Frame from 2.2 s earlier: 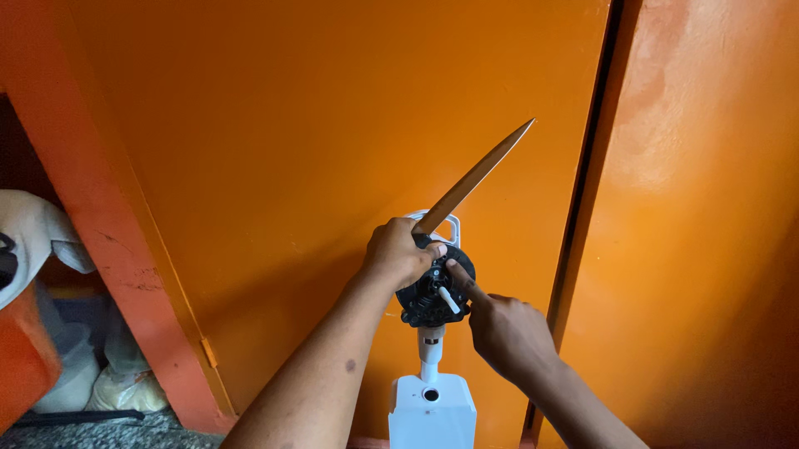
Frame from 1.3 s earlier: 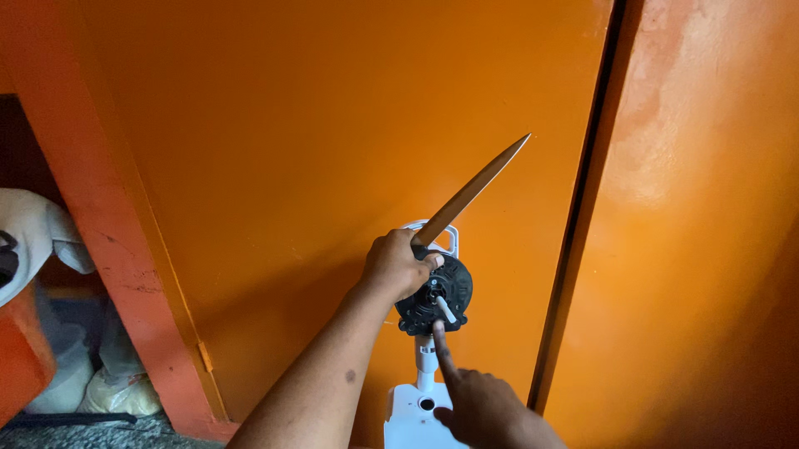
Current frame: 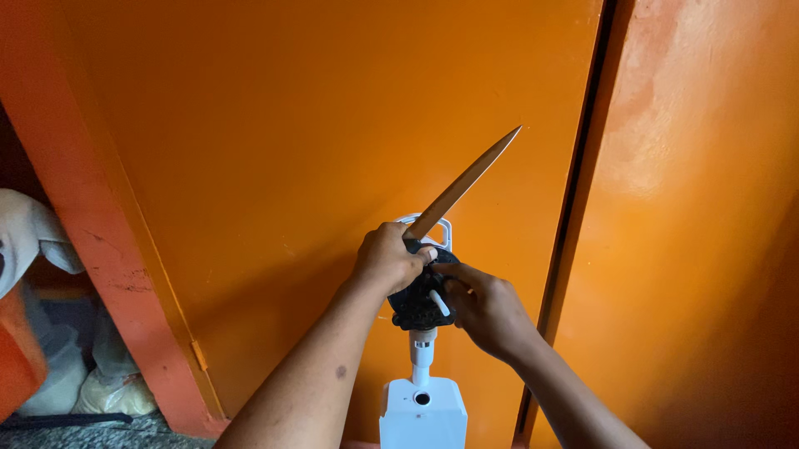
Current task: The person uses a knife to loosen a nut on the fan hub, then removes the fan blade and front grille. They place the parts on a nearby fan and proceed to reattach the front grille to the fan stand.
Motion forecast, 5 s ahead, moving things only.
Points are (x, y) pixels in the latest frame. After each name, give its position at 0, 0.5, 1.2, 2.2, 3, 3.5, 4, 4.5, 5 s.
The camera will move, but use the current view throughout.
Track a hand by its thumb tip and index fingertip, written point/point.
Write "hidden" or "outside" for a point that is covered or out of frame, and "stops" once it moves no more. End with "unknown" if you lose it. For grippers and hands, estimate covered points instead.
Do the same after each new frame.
large kitchen knife with black handle: (442, 205) (445, 207) (444, 208) (391, 245) (368, 312) (398, 308) (401, 209) (343, 233) (341, 231)
left hand: (433, 255)/(415, 246) (435, 255)/(419, 242) (438, 254)/(423, 234) (394, 295)/(374, 296) (391, 319)/(419, 336) (427, 322)/(445, 327) (482, 267)/(402, 191) (487, 265)/(452, 237) (488, 259)/(443, 231)
right hand: (452, 291)/(442, 275) (443, 283)/(436, 273) (451, 324)/(440, 324) (427, 404)/(453, 320) (422, 388)/(450, 415) (419, 427)/(430, 390) (414, 268)/(430, 261) (443, 238)/(411, 213) (370, 248)/(405, 215)

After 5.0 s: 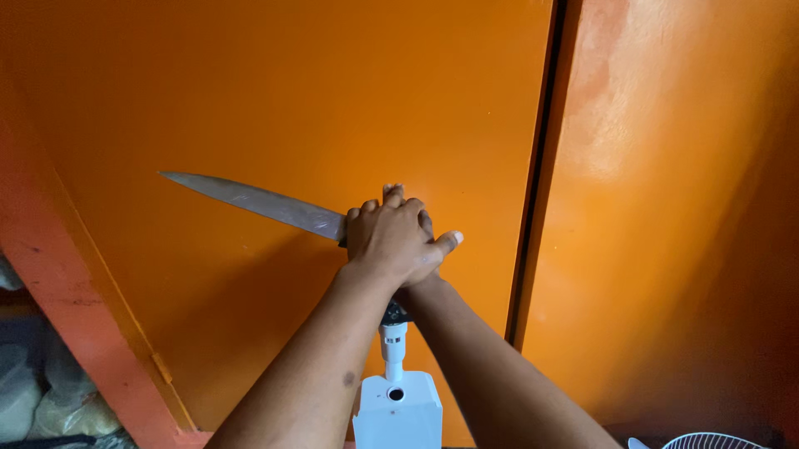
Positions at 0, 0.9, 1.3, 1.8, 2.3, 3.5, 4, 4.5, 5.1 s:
left hand: (457, 240)/(412, 214) (448, 244)/(413, 206) (440, 241)/(410, 202) (441, 237)/(416, 203) (436, 225)/(417, 198) (437, 230)/(417, 201) (443, 243)/(424, 204) (402, 295)/(331, 266) (413, 312)/(387, 331)
right hand: (339, 234)/(373, 200) (346, 239)/(376, 200) (349, 243)/(377, 203) (348, 246)/(372, 204) (354, 248)/(373, 206) (357, 249)/(370, 205) (356, 250)/(367, 205) (344, 247)/(367, 224) (343, 243)/(368, 222)

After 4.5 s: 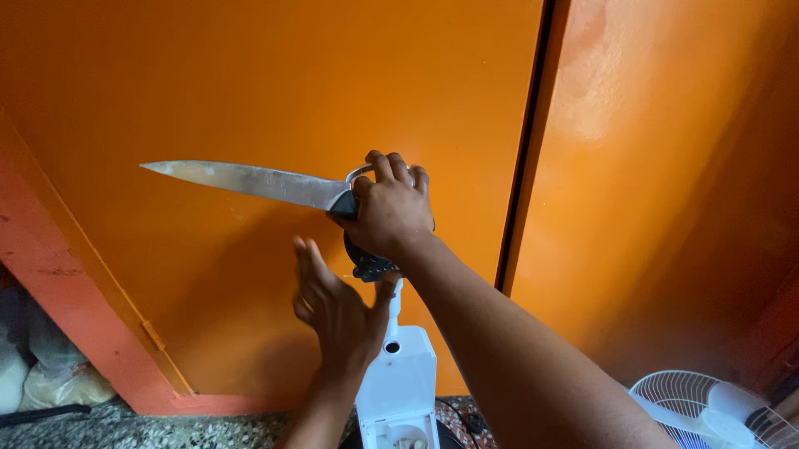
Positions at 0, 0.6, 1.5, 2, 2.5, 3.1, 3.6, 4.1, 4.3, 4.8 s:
large kitchen knife with black handle: (303, 190) (302, 186) (305, 188) (302, 189) (299, 190) (308, 178) (326, 207) (419, 172) (437, 187) (436, 216)
left hand: (399, 274)/(322, 245) (410, 291)/(383, 310) (399, 315)/(381, 284) (439, 348)/(438, 317) (391, 335)/(391, 311) (368, 277)/(362, 265) (382, 329)/(348, 266) (362, 237)/(348, 231) (361, 216)/(346, 238) (436, 221)/(412, 238)
right hand: (336, 224)/(359, 198) (334, 219)/(361, 196) (336, 221)/(363, 196) (336, 222)/(361, 198) (330, 224)/(358, 197) (330, 225)/(357, 207) (358, 253)/(360, 200) (414, 227)/(417, 226) (444, 239)/(455, 243) (457, 274)/(479, 268)

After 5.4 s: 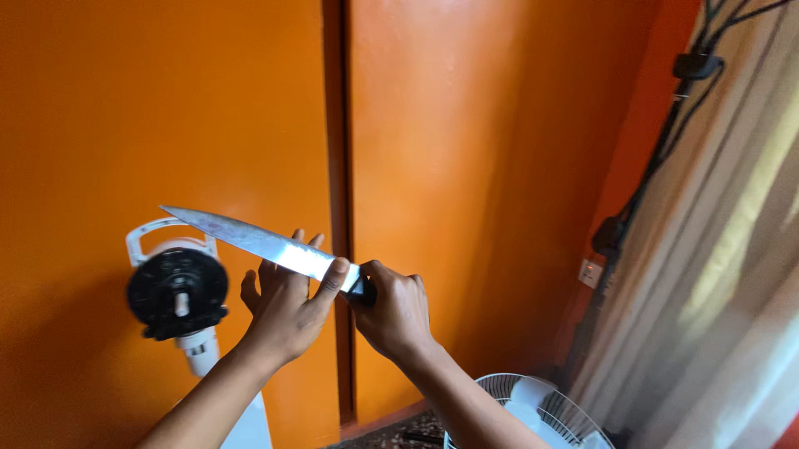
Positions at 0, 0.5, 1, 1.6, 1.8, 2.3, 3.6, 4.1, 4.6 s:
large kitchen knife with black handle: (306, 261) (403, 277) (438, 322) (422, 378) (426, 395) (434, 398) (457, 420) (455, 405) (449, 408)
small round white fan blade cap: hidden outside outside outside outside outside (490, 428) (488, 425) outside
left hand: (345, 272)/(315, 242) (422, 277)/(432, 294) (450, 318)/(463, 342) (433, 366)/(441, 383) (432, 379)/(441, 399) (437, 381)/(445, 400) (467, 388)/(466, 395) (468, 386)/(463, 392) (460, 388)/(458, 394)
right hand: (346, 290)/(362, 283) (420, 328)/(442, 310) (455, 375)/(478, 365) (479, 408)/(489, 441) outside outside (489, 435)/(493, 423) (491, 432)/(490, 415) outside

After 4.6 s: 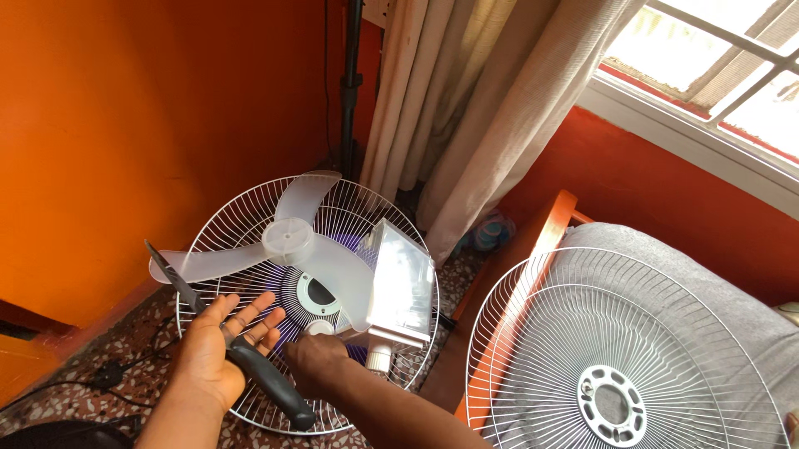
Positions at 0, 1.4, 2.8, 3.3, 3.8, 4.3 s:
left hand: (227, 295)/(238, 296) (193, 299)/(225, 293) unknown
right hand: (303, 378)/(304, 370) (282, 331)/(288, 313) unknown

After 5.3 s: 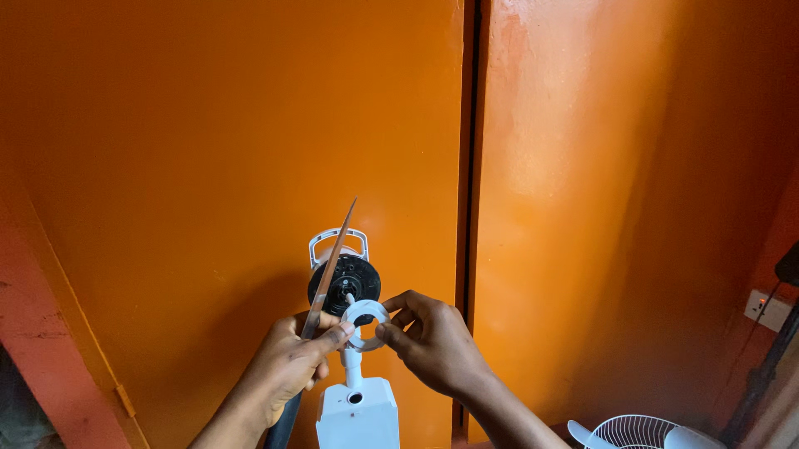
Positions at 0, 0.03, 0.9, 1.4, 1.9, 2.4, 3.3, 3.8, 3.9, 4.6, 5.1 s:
large kitchen knife with black handle: (312, 319) (314, 318) (526, 293) (607, 335) (599, 424) outside outside (592, 443) (591, 444) outside outside
white plastic ring nut: (365, 324) (367, 323) (590, 304) (675, 349) (644, 442) outside outside outside outside outside hidden
left hand: (348, 327)/(346, 343) (350, 326)/(348, 342) (562, 305)/(550, 317) (647, 346)/(632, 355) (630, 439)/(623, 448) outside outside (575, 398)/(603, 440) (578, 397)/(597, 436) outside/(705, 446) outside
right hand: (382, 328)/(390, 314) (384, 327)/(392, 313) (601, 314)/(603, 304) (689, 356)/(686, 349) (660, 442)/(662, 446) outside outside (655, 430)/(664, 433) (663, 430)/(671, 432) outside outside

